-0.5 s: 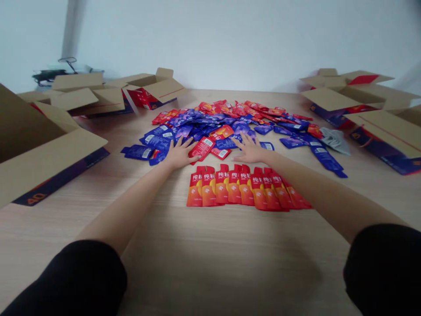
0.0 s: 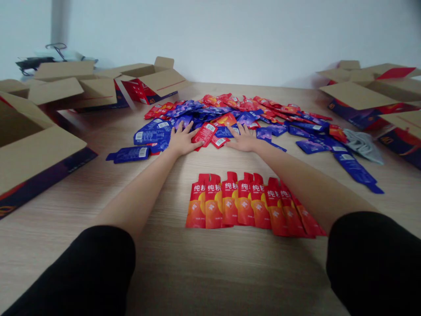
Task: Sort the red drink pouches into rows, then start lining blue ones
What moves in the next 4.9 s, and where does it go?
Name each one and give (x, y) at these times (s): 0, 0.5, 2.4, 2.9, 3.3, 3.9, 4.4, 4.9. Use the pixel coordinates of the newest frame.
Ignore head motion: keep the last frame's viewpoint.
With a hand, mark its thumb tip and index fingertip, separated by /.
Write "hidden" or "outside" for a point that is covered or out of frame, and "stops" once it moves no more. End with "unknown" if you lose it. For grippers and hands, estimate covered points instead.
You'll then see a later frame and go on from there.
row of red pouches: (253, 205) (253, 205) (253, 205) (276, 203) (276, 196) (273, 184) (277, 182) (266, 180)
pile of red and blue pouches: (217, 118) (215, 115) (207, 117) (202, 118) stops
red drink pouch: (205, 135) (204, 134) (184, 135) stops
left hand: (203, 142)/(199, 129) (198, 132)/(191, 119) (183, 138)/(180, 127) (225, 213)/(228, 188) (230, 211)/(232, 187) (228, 191)/(229, 170) (241, 197)/(248, 174) (276, 192)/(279, 174)
right hand: (223, 144)/(228, 126) (248, 124)/(257, 111) (290, 143)/(288, 136) (264, 204)/(261, 171) (231, 206)/(232, 179) (228, 186)/(228, 163) (316, 208)/(329, 175) (319, 210)/(324, 185)

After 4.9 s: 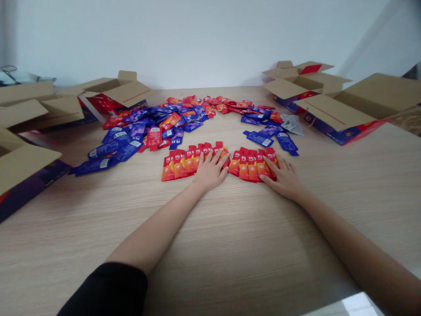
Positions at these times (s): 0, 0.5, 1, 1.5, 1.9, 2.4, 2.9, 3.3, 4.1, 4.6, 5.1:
row of red pouches: (228, 163) (225, 165) (225, 166) (224, 164) (226, 163) (222, 158) (216, 157) (213, 159) (213, 155) (211, 156) (205, 158)
blue drink pouch: (286, 143) (286, 143) (298, 139) (297, 144) stops
left hand: (228, 168)/(230, 155) (227, 167)/(225, 153) (227, 167)/(224, 154) (226, 166)/(225, 155) (227, 166)/(225, 157) (230, 168)/(228, 153) (241, 165)/(241, 150) (242, 159)/(242, 150) (204, 177)/(202, 159) (183, 176)/(184, 162) (159, 139)/(153, 135)
right hand: (260, 175)/(264, 158) (253, 139)/(252, 127) (263, 131)/(264, 124) (251, 166)/(257, 142) (242, 175)/(242, 155) (237, 167)/(237, 148) (248, 147)/(253, 130) (245, 151)/(242, 142) (220, 167)/(215, 147) (196, 173)/(194, 158) (200, 172)/(194, 162)

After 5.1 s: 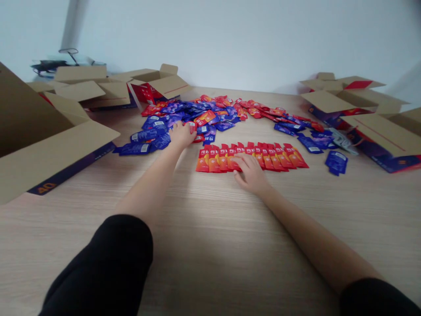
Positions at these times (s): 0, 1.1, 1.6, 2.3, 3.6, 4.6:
red drink pouch: (191, 129) (209, 122) (219, 243) (209, 161) (206, 155) (205, 157)
red drink pouch: hidden hidden (185, 133) (185, 133) (185, 133) (184, 119)
left hand: (196, 133)/(189, 127) (202, 133)/(199, 131) (223, 247)/(221, 246) (199, 173)/(206, 163) (205, 178)/(211, 163) (205, 178)/(212, 166)
right hand: (236, 171)/(230, 161) (253, 167)/(243, 154) (247, 254)/(226, 245) (226, 162)/(212, 155) (206, 141)/(198, 142) (193, 116)/(189, 118)

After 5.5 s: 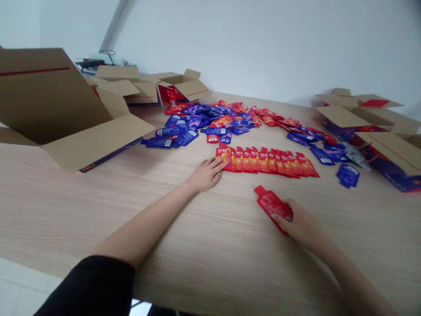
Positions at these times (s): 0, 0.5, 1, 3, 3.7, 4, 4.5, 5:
red drink pouch: (274, 208) (270, 169) (234, 159) hidden hidden hidden hidden (239, 152)
red drink pouch: hidden hidden hidden hidden (227, 158) (249, 159) (260, 150) (249, 157)
left hand: (220, 174)/(227, 164) (221, 174)/(228, 164) (221, 175)/(229, 164) (167, 147)/(165, 144) (217, 138)/(226, 155) (247, 155)/(246, 153) (241, 155)/(247, 149) (239, 164)/(241, 157)
right hand: (276, 210)/(280, 206) (267, 169)/(262, 166) (235, 164)/(228, 153) unknown

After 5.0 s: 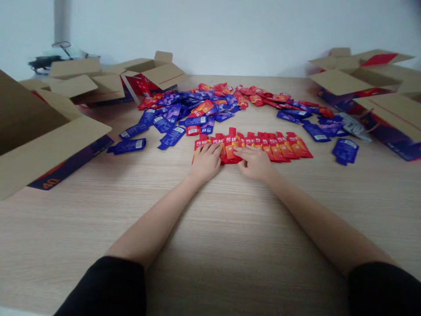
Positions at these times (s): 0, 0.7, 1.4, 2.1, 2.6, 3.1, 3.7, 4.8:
red drink pouch: (326, 111) (324, 107) (321, 103) (251, 142) (249, 143) (248, 138) (247, 139) (247, 144)
red drink pouch: hidden hidden hidden hidden hidden (295, 97) (293, 91) (276, 196)
left hand: (220, 156)/(224, 148) (237, 152)/(239, 142) (236, 153)/(239, 143) (238, 153)/(238, 140) (239, 153)/(240, 142) (253, 163)/(257, 154) (256, 168)/(259, 154) (269, 193)/(272, 204)
right hand: (242, 161)/(231, 156) (316, 117)/(323, 108) (324, 107)/(324, 102) (261, 151)/(246, 145) (255, 160)/(244, 151) (295, 102)/(291, 95) (295, 90)/(296, 87) (289, 206)/(267, 199)

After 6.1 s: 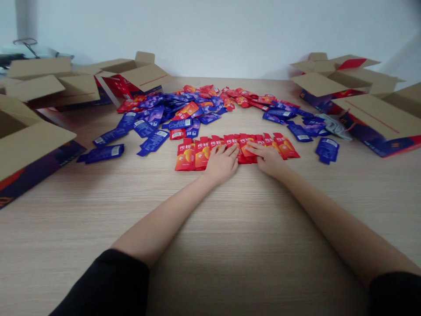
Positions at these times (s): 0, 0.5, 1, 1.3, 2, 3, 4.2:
red drink pouch: (187, 111) (187, 111) (182, 115) (183, 116) (259, 117) (260, 147) (254, 149)
red drink pouch: (177, 134) (177, 134) (177, 134) (177, 134) (177, 134) (177, 134) (167, 109)
left hand: (237, 161)/(239, 152) (237, 162)/(239, 157) (230, 206)/(226, 206) (231, 205)/(228, 204) (231, 189)/(234, 192) (250, 160)/(251, 153) (165, 107)/(169, 121)
right hand: (258, 158)/(242, 150) (249, 144)/(236, 143) (196, 119)/(187, 109) (191, 120)/(192, 115) (264, 117)/(265, 123) (270, 162)/(258, 154) (254, 147)/(247, 148)

